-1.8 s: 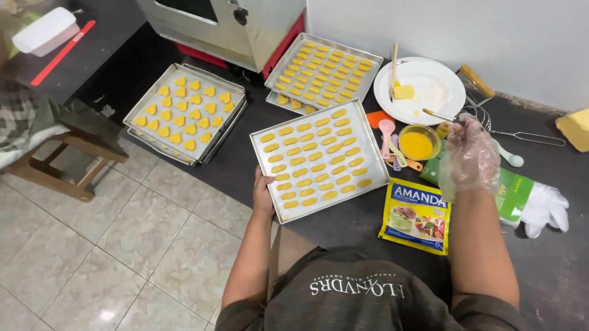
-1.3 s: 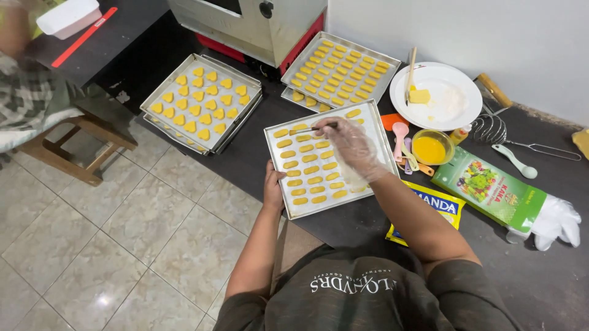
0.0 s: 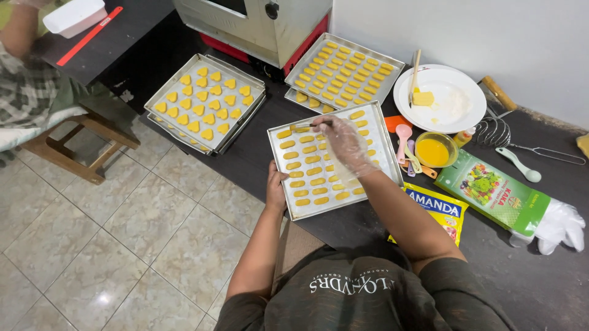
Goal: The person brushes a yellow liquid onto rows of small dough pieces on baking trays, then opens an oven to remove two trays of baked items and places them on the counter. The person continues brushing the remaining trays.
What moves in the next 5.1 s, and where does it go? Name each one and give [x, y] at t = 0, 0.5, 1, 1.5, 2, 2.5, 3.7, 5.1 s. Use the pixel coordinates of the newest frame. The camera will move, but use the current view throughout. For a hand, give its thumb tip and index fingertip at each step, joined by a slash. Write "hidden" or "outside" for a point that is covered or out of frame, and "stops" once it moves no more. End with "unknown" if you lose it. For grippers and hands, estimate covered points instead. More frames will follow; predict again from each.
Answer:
small thin pastry brush: [311, 128] [453, 116] [448, 151] [462, 142] [471, 144] [476, 141] [317, 129] [303, 137]
right hand: [318, 125]/[312, 123] [475, 119]/[470, 117] [453, 142]/[449, 147] [477, 144]/[468, 143] [486, 144]/[475, 144] [489, 140]/[480, 139] [325, 127]/[317, 124] [309, 134]/[308, 132]

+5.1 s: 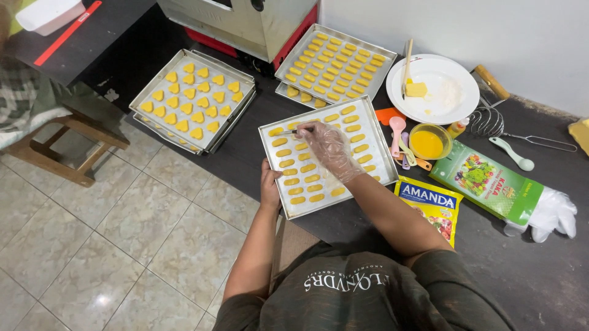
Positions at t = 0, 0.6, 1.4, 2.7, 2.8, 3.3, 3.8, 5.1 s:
small thin pastry brush: [294, 131] [384, 112] [332, 134] [299, 129] [309, 126] [333, 118] [331, 118] [291, 141]
right hand: [300, 128]/[299, 126] [404, 111]/[399, 109] [342, 131]/[342, 130] [305, 132]/[306, 129] [316, 127]/[317, 124] [341, 112]/[344, 117] [337, 111]/[342, 117] [294, 144]/[296, 143]

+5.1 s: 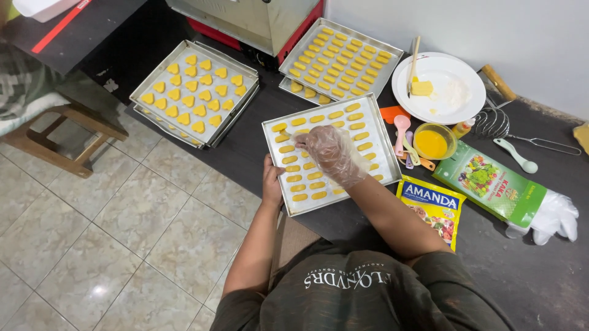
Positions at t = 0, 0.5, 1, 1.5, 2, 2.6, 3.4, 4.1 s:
right hand: [297, 140]/[299, 139] [300, 141]/[303, 140] [291, 136]/[298, 138] [303, 147]/[303, 146] [309, 136]/[311, 136] [305, 138]/[310, 138] [298, 133]/[299, 130] [296, 134]/[297, 131]

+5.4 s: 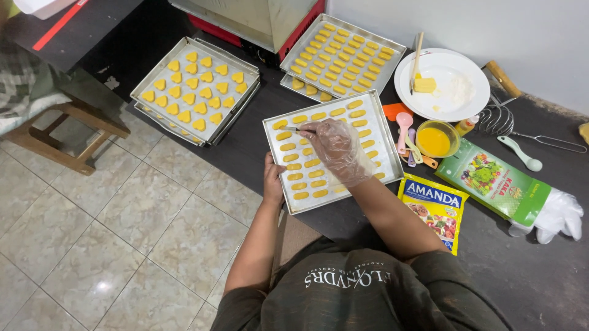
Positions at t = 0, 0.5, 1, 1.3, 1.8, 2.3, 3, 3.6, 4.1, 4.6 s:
small thin pastry brush: [300, 130] [294, 128] [315, 128] [312, 126] [307, 127] [305, 125] [301, 135] [329, 120] [460, 106] [442, 135]
right hand: [300, 129]/[301, 126] [294, 129]/[295, 125] [320, 128]/[322, 125] [314, 125]/[316, 123] [313, 126]/[313, 124] [312, 125]/[312, 122] [307, 134]/[307, 131] [341, 121]/[341, 119] [469, 111]/[471, 108] [446, 133]/[444, 133]

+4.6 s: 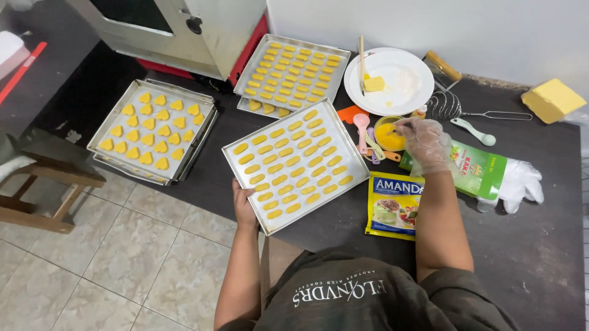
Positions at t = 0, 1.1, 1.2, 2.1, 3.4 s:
small thin pastry brush: [398, 130] [431, 121] [430, 120] [428, 125] [318, 116]
right hand: [401, 127]/[399, 127] [442, 113]/[438, 115] [438, 116]/[433, 117] [444, 112]/[442, 115] [333, 109]/[331, 111]

